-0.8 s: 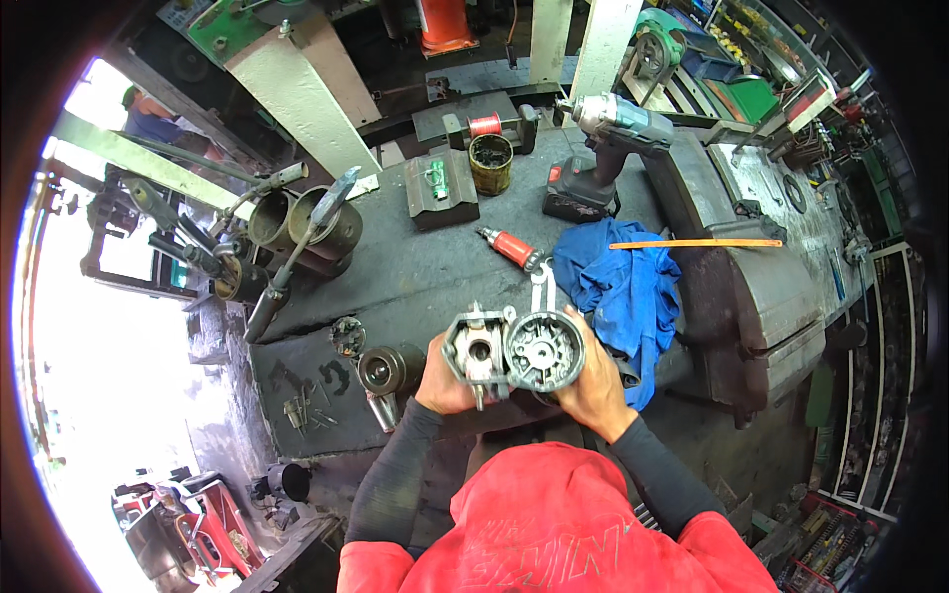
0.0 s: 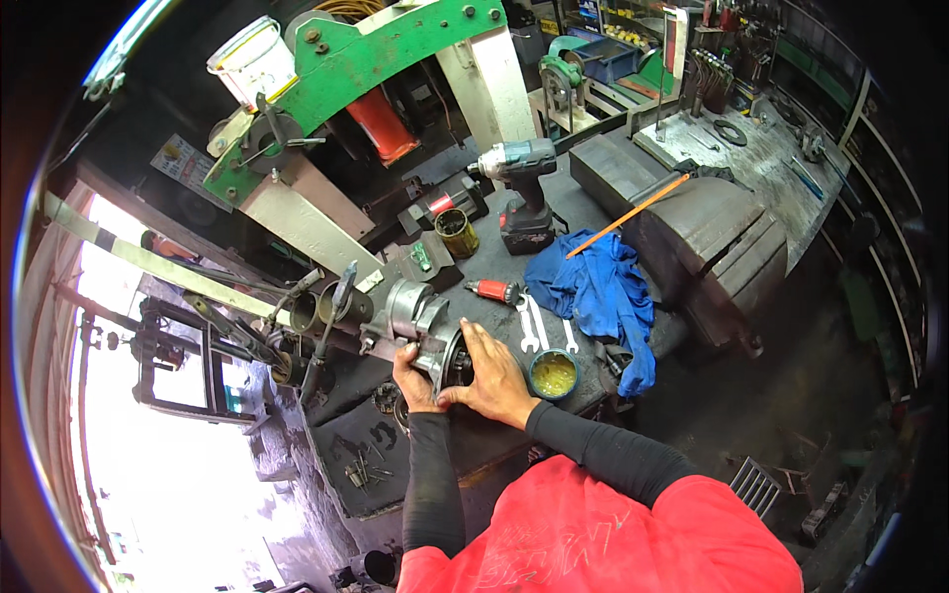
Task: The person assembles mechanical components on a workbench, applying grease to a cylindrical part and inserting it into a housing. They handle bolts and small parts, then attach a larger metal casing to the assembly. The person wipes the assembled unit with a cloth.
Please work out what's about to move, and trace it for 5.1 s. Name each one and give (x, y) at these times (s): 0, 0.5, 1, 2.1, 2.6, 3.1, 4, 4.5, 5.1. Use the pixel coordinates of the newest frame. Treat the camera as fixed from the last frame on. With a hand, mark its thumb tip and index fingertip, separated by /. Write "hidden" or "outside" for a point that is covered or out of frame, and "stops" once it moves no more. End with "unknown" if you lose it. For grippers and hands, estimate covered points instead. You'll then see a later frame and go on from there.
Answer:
gray metal starter motor housing: (421, 331) (367, 372) (372, 379) (364, 401) (355, 401) (358, 399) (385, 340) (433, 307) (438, 303)
blue cloth rag: (596, 294) (596, 294) (596, 294) (596, 294) (596, 294) (587, 278) (549, 311) (576, 294) (581, 286)
left hand: (412, 345)/(422, 329) (360, 402)/(382, 353) (359, 413)/(378, 361) (356, 433)/(373, 376) (351, 435)/(364, 384) (346, 431)/(355, 375) (373, 375)/(394, 315) (426, 347)/(437, 299) (430, 343)/(440, 292)
right hand: (437, 399)/(468, 316) (439, 420)/(445, 393) (450, 413)/(464, 406) (436, 441)/(442, 414) (473, 419)/(470, 386) (594, 237)/(603, 258) (579, 313)/(567, 289) (514, 366)/(525, 343) (522, 363)/(537, 354)

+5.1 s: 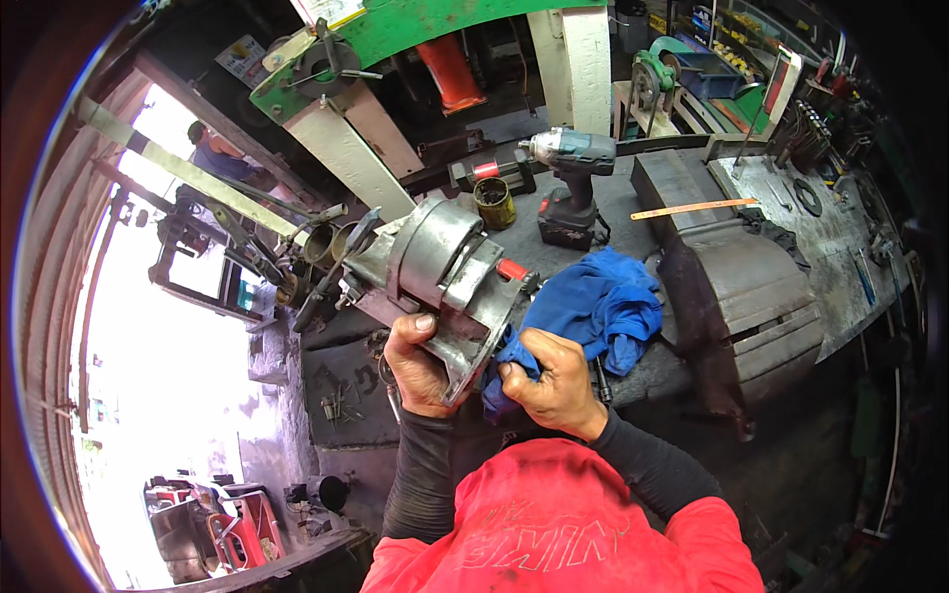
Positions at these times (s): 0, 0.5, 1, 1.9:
gray metal starter motor housing: (437, 282) (440, 281) (436, 284) (269, 481)
blue cloth rag: (590, 311) (594, 312) (598, 307) (521, 320)
left hand: (416, 322)/(445, 270) (414, 324)/(447, 269) (419, 335)/(445, 304) (268, 503)/(271, 468)
right hand: (503, 368)/(522, 364) (513, 377)/(534, 369) (635, 272)/(623, 268) (372, 430)/(370, 427)

